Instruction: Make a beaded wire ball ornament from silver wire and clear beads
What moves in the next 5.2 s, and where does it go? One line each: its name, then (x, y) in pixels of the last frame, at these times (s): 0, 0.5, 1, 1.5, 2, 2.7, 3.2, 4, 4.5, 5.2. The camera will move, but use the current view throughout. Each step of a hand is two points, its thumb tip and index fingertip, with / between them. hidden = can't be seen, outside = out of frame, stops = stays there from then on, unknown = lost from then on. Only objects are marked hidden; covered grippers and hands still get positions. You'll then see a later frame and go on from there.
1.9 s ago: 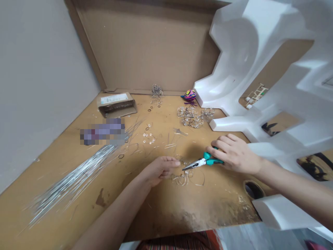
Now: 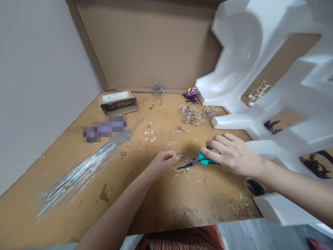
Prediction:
teal-handled needle-nose pliers: (199, 160) (205, 162) (205, 150) (209, 149) stops
beaded silver wire ornament: (182, 169) (183, 170) (184, 168) (185, 171) (185, 169) (186, 171) (187, 169) (188, 165) stops
left hand: (181, 157)/(173, 164) (180, 158)/(175, 165) (180, 154)/(176, 160) (183, 160)/(181, 163) (181, 159)/(182, 156) (180, 155)/(181, 158) (186, 160)/(189, 153) (180, 155)/(183, 152) (183, 156)/(186, 155) (182, 157)/(181, 152)
right hand: (210, 153)/(201, 150) (216, 167)/(206, 160) (206, 155)/(209, 148) (190, 157)/(183, 156) (192, 150)/(190, 152) (188, 158)/(185, 160) (186, 158)/(186, 160) (186, 157)/(184, 155) (187, 159)/(187, 158) (191, 159)/(189, 157)

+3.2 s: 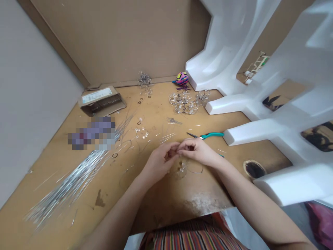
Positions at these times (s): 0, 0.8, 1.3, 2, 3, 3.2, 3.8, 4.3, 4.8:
left hand: (178, 155)/(182, 146) (172, 151)/(175, 147) (175, 152)/(178, 149) (174, 152)/(173, 147) (176, 154)/(181, 151) (174, 154)/(179, 152) (172, 155)/(176, 158) (173, 155)/(177, 158) (175, 150)/(178, 151)
right hand: (179, 152)/(179, 155) (178, 152)/(177, 149) (180, 153)/(181, 152) (184, 153)/(183, 150) (184, 153)/(181, 151) (184, 152)/(182, 151) (184, 152)/(179, 148) (184, 153)/(181, 154) (183, 153)/(181, 152)

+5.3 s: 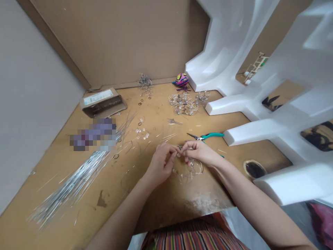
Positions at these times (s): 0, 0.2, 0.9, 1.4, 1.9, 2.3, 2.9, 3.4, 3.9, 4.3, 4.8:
teal-handled needle-nose pliers: (203, 138) (203, 138) (203, 138) (204, 140) (202, 140) (215, 150) (211, 158) (213, 162) (198, 153) (188, 147) (190, 146)
beaded silver wire ornament: (185, 167) (186, 167) (182, 163) (182, 172) (184, 176) (183, 178) (184, 183) (185, 184) (186, 177) (187, 175) (190, 179)
left hand: (176, 154)/(178, 156) (175, 152)/(177, 154) (173, 152)/(177, 152) (174, 152)/(176, 155) (175, 155)/(177, 158) (178, 157)/(180, 161) (181, 161)/(184, 165) (183, 163)/(185, 167) (181, 161)/(181, 164) (181, 161)/(182, 164) (184, 164)/(186, 167)
right hand: (184, 155)/(182, 154) (184, 155)/(183, 156) (186, 150)/(183, 145) (213, 158)/(206, 143) (212, 147)/(207, 137) (240, 156)/(217, 144) (236, 158)/(215, 153) (239, 162)/(228, 162) unknown

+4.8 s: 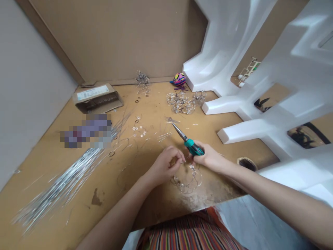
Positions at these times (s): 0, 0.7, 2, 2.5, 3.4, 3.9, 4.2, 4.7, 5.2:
teal-handled needle-nose pliers: (188, 142) (196, 139) (206, 159) (203, 160) (205, 155) (204, 146) (199, 154) (201, 145) (200, 143)
beaded silver wire ornament: (187, 175) (186, 166) (186, 163) (184, 164) (186, 166) (182, 167) (180, 170) (177, 171) (176, 173)
left hand: (181, 161)/(183, 164) (181, 157)/(182, 160) (180, 157)/(181, 160) (176, 155)/(179, 155) (180, 160)/(184, 164) (179, 154)/(178, 157) (180, 153)/(179, 156) (177, 155)/(179, 157) (176, 155)/(177, 156)
right hand: (195, 160)/(189, 152) (195, 157)/(192, 147) (193, 166)/(195, 153) (193, 168)/(195, 155) (192, 165)/(194, 154) (194, 160)/(194, 150) (197, 169)/(194, 156) (204, 153)/(206, 142) (178, 155)/(177, 156)

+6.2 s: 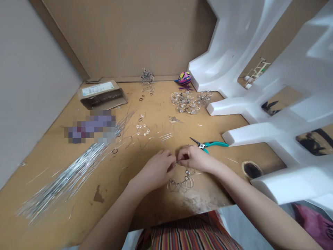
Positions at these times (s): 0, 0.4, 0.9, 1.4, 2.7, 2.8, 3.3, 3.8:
left hand: (173, 167)/(173, 170) (175, 161)/(174, 168) (175, 161)/(174, 169) (175, 160)/(175, 167) (177, 159)/(176, 166) (176, 159)/(176, 165) (183, 162)/(184, 152) (175, 152)/(177, 155)
right hand: (182, 163)/(180, 164) (185, 161)/(182, 163) (192, 158)/(187, 161) (192, 156)/(190, 158) (190, 152)/(190, 154) (190, 153)/(190, 154) (189, 155)/(187, 158) (182, 147)/(182, 153)

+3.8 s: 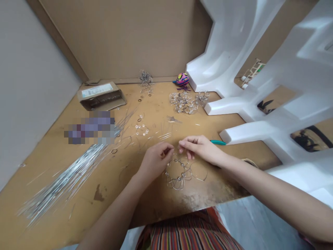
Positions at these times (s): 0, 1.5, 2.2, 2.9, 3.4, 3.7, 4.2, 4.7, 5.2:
beaded silver wire ornament: (178, 174) (183, 173) (180, 163) (184, 159) (184, 163) (184, 164) (182, 164) (182, 166) (182, 167)
left hand: (173, 151)/(175, 153) (175, 165)/(179, 163) (176, 151)/(177, 152) (178, 153)/(180, 153) (179, 153)/(182, 152) (177, 154)/(181, 154) (177, 155)/(180, 157) stops
right hand: (180, 146)/(180, 151) (187, 161)/(186, 163) (186, 150)/(186, 147) (188, 155)/(184, 153) (188, 152)/(187, 153) (187, 152)/(188, 155) (189, 154)/(184, 151) (188, 156)/(184, 152) (186, 155)/(183, 154)

